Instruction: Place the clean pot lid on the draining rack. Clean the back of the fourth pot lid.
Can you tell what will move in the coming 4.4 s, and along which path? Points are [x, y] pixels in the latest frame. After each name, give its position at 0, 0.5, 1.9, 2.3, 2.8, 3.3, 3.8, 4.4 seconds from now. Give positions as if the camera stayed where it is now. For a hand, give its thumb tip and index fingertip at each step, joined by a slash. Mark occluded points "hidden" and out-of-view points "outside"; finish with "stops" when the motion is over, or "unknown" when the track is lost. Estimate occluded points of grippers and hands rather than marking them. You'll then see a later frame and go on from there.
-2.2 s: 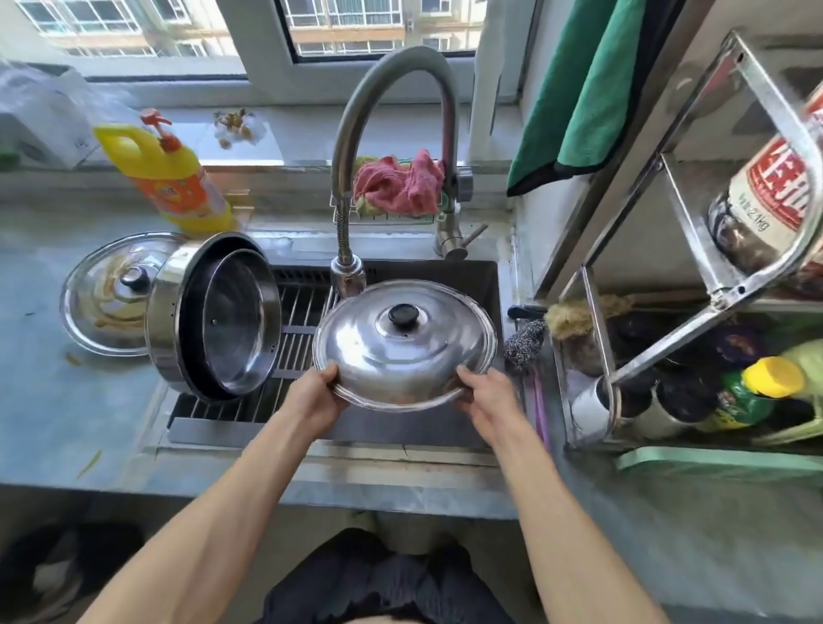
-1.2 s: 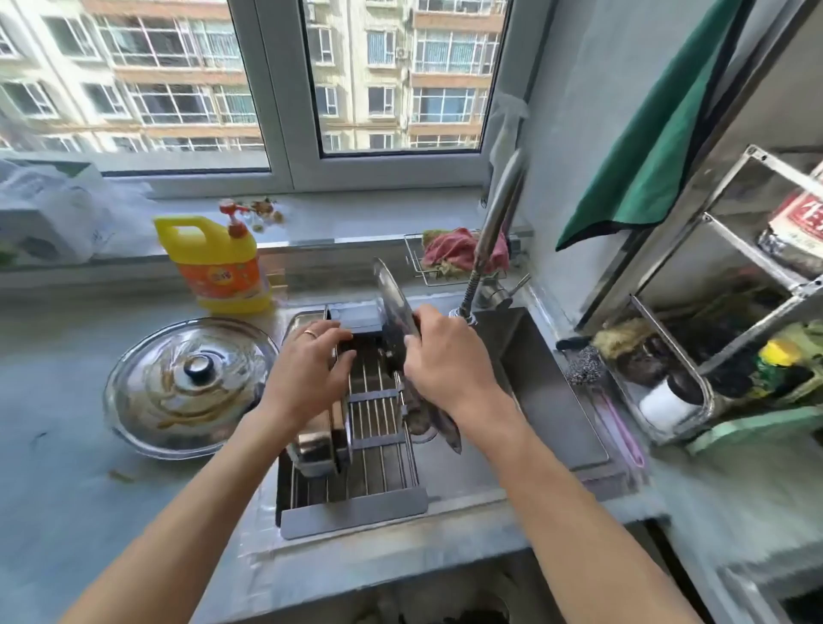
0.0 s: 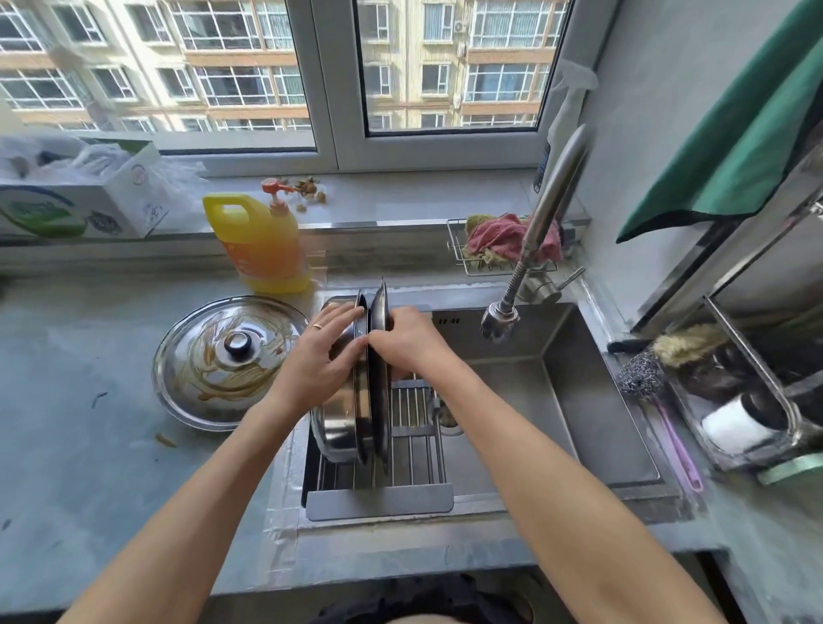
large steel pot lid with black knob: [237, 362] [237, 362] [236, 358] [197, 329] [263, 307] [397, 394] [524, 404] [566, 405]
steel wool scrubber with purple handle: [655, 400] [655, 400] [655, 400] [655, 400] [655, 400] [655, 400] [655, 400] [644, 388]
left hand: [363, 338]/[361, 308] [353, 331]/[362, 310] [244, 344]/[244, 334] [210, 307]/[211, 302] [286, 266]/[283, 235] [456, 366]/[449, 340] [485, 385]/[454, 382] [532, 374]/[548, 390]
right hand: [374, 335]/[381, 341] [384, 322]/[392, 331] [294, 281]/[300, 285] [302, 260]/[306, 266] [377, 275]/[380, 288] [488, 407]/[476, 419] [591, 443]/[583, 446] [664, 414]/[663, 400]

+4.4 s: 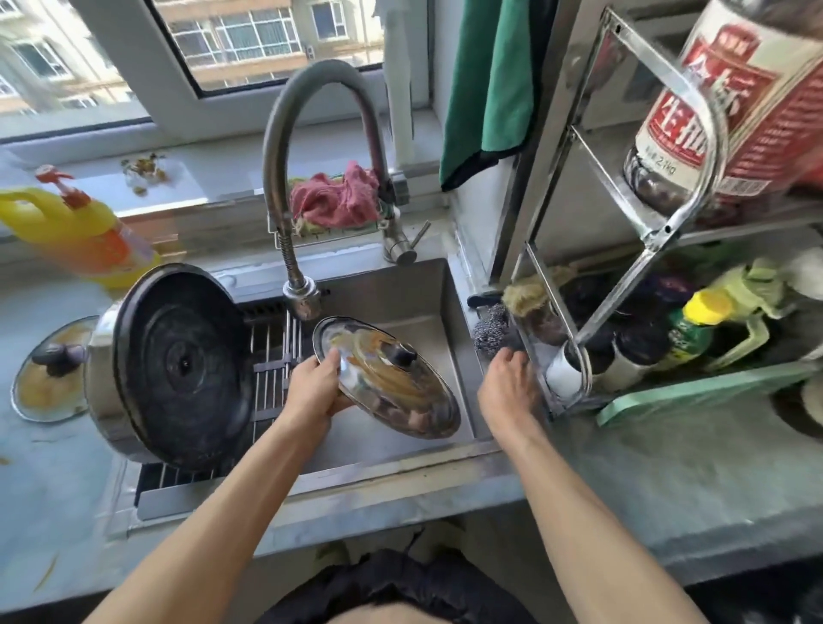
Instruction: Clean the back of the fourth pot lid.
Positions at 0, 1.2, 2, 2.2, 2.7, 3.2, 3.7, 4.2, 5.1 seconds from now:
large steel pot lid with black knob: [386, 376] outside outside outside [2, 106] outside outside [101, 302] [353, 367]
steel wool scrubber with purple handle: [495, 342] [168, 203] [139, 211] [138, 208] [148, 215] [154, 211] [172, 259] [339, 395] [390, 390]
left hand: [341, 350]/[357, 364] outside [25, 141]/[25, 128] [36, 141]/[28, 131] [40, 145]/[45, 143] [26, 142]/[20, 132] outside [136, 302]/[136, 287] [277, 370]/[314, 365]
right hand: [502, 370]/[508, 353] [170, 235]/[168, 234] [129, 230]/[126, 227] [128, 223]/[122, 218] [135, 229]/[136, 227] [138, 227]/[130, 227] [136, 281]/[123, 284] [331, 426]/[318, 427] [413, 411]/[391, 383]

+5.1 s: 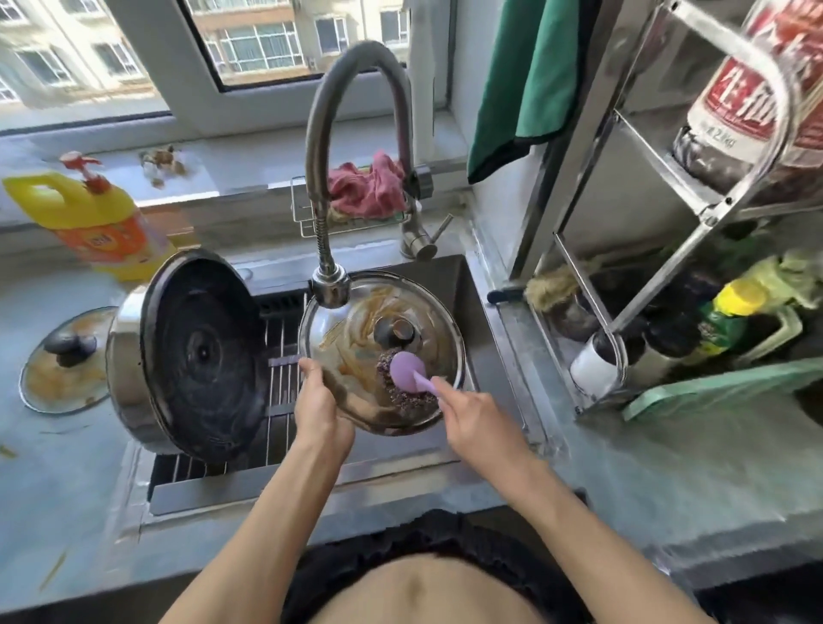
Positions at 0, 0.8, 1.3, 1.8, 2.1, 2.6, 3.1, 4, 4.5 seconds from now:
large steel pot lid with black knob: [382, 351] [347, 330] [338, 330] [355, 340] [359, 330] [364, 328] [364, 331] [359, 325] [339, 328]
steel wool scrubber with purple handle: [415, 378] [383, 354] [401, 348] [419, 321] [417, 291] [415, 271] [413, 272] [383, 354] [391, 352]
left hand: [303, 354]/[338, 352] [279, 344]/[309, 339] [269, 345]/[289, 343] [298, 327]/[322, 333] [304, 311]/[323, 321] [303, 314]/[325, 326] [300, 323]/[325, 328] [292, 332]/[314, 336] [271, 346]/[298, 343]
right hand: [442, 397]/[419, 369] [419, 369]/[389, 341] [434, 371]/[405, 345] [443, 302]/[449, 296] [434, 270]/[429, 220] [431, 252]/[433, 253] [435, 255]/[434, 257] [426, 373]/[385, 346] [433, 368]/[402, 346]

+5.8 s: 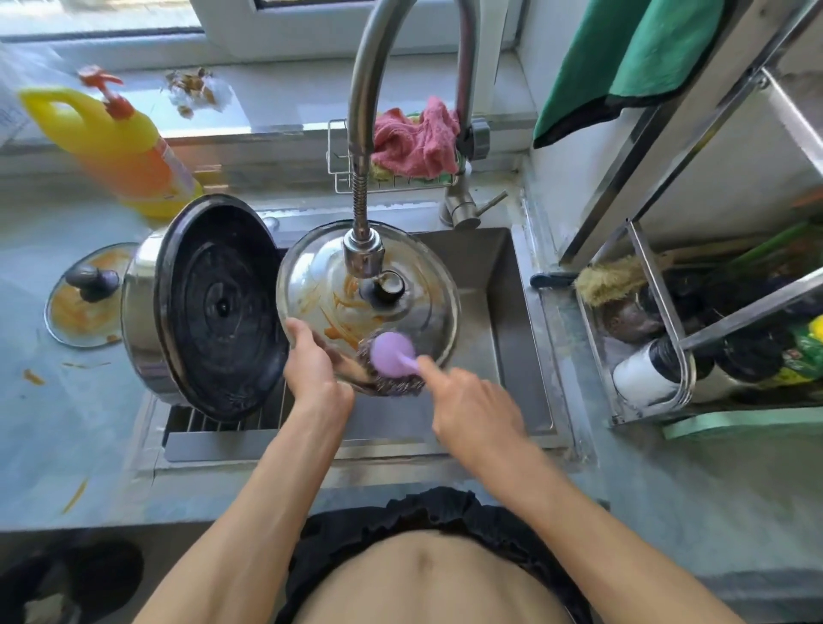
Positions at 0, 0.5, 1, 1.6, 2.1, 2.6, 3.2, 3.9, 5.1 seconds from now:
large steel pot lid with black knob: [368, 305] [385, 318] [398, 343] [393, 339] [380, 349] [379, 353] [383, 352] [389, 328] [387, 329]
steel wool scrubber with purple handle: [400, 359] [398, 326] [421, 318] [380, 330] [381, 318] [394, 310] [411, 308] [436, 279] [447, 277]
left hand: [297, 309]/[324, 317] [341, 324]/[363, 318] [372, 389]/[393, 351] [357, 387]/[381, 351] [317, 369]/[329, 364] [314, 353]/[334, 347] [311, 355]/[344, 348] [330, 272]/[339, 300] [321, 273]/[332, 301]
right hand: [457, 388]/[417, 340] [433, 356]/[406, 326] [450, 351]/[427, 323] [410, 354]/[393, 332] [429, 344]/[391, 307] [448, 334]/[397, 307] [453, 333]/[409, 301] [466, 291]/[452, 285] [466, 294]/[454, 295]

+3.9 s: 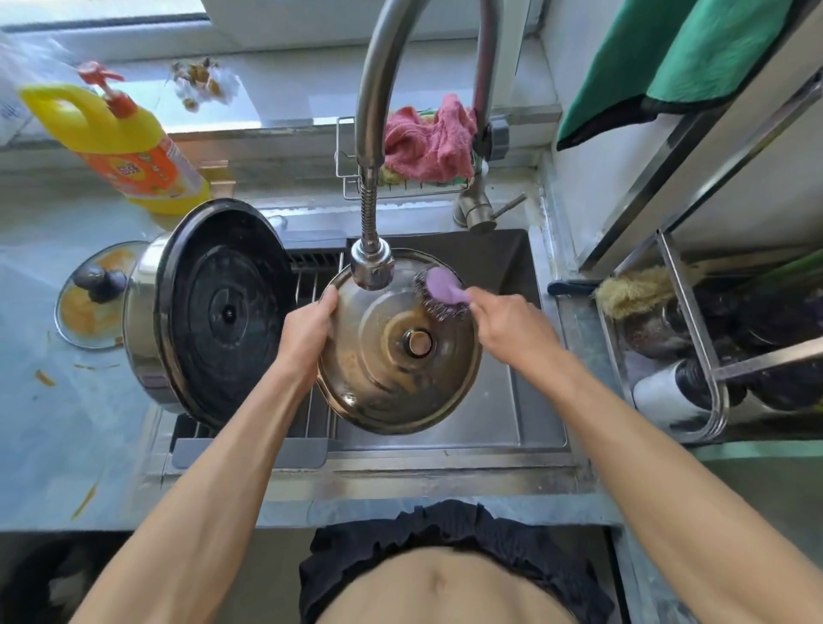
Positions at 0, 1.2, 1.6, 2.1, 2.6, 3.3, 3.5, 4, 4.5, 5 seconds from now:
large steel pot lid with black knob: [399, 341] [396, 342] [389, 354] [382, 337] [367, 325] [357, 332] [358, 332] [349, 339] [389, 343] [395, 341]
steel wool scrubber with purple handle: [449, 291] [460, 289] [405, 291] [431, 297] [433, 317] [420, 307] [417, 303] [402, 316] [416, 306] [403, 291]
left hand: [338, 284]/[347, 311] [329, 284]/[340, 312] [343, 287]/[348, 321] [320, 285]/[332, 312] [298, 290]/[315, 307] [301, 307]/[310, 345] [300, 309]/[310, 351] [296, 313]/[302, 355] [339, 293]/[334, 343] [361, 291]/[345, 331]
right hand: [479, 305]/[465, 297] [479, 307]/[467, 307] [440, 301]/[432, 296] [462, 317]/[455, 321] [459, 337]/[452, 342] [448, 326]/[435, 320] [438, 328]/[430, 335] [430, 338]/[422, 343] [442, 320]/[439, 328] [435, 310]/[430, 309]

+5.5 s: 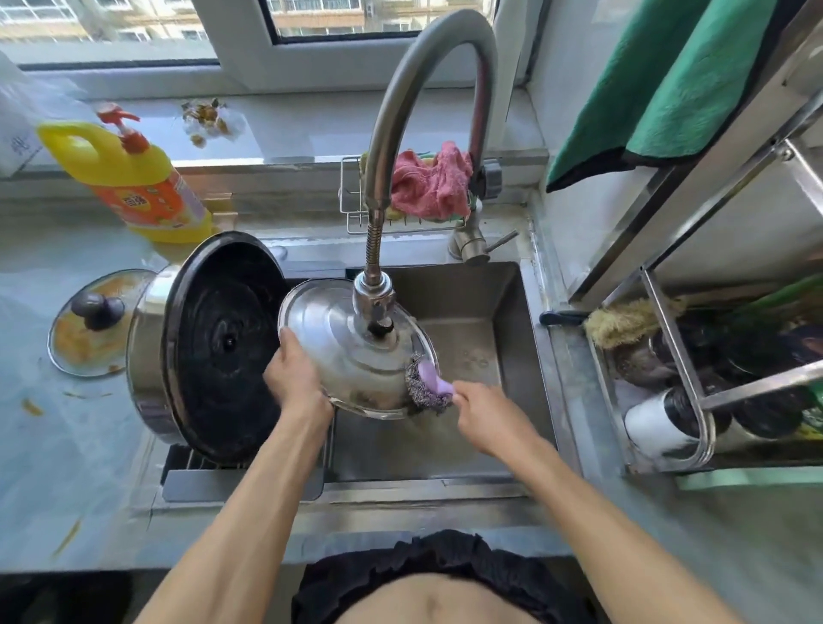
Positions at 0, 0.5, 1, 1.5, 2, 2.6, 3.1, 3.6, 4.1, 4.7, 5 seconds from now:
large steel pot lid with black knob: [359, 347] [418, 376] [370, 345] [392, 356] [397, 368] [373, 366] [387, 383] [391, 371] [369, 339] [381, 341] [379, 356]
steel wool scrubber with purple handle: [432, 383] [415, 327] [439, 379] [407, 382] [445, 363] [408, 347] [392, 339] [389, 330] [441, 363] [396, 376] [409, 396]
left hand: [288, 326]/[310, 345] [376, 329]/[373, 374] [297, 322]/[324, 341] [334, 333]/[352, 368] [342, 348]/[359, 361] [328, 354]/[345, 355] [355, 347]/[355, 382] [361, 335]/[357, 364] [318, 322]/[331, 334] [313, 353]/[331, 361] [315, 365]/[331, 373]
right hand: [457, 395]/[454, 403] [447, 352]/[439, 342] [464, 393]/[462, 402] [440, 400]/[431, 389] [472, 382]/[461, 376] [427, 359]/[415, 371] [424, 353]/[419, 356] [426, 344]/[419, 341] [464, 378]/[460, 387] [428, 402]/[406, 377] [451, 423]/[420, 390]

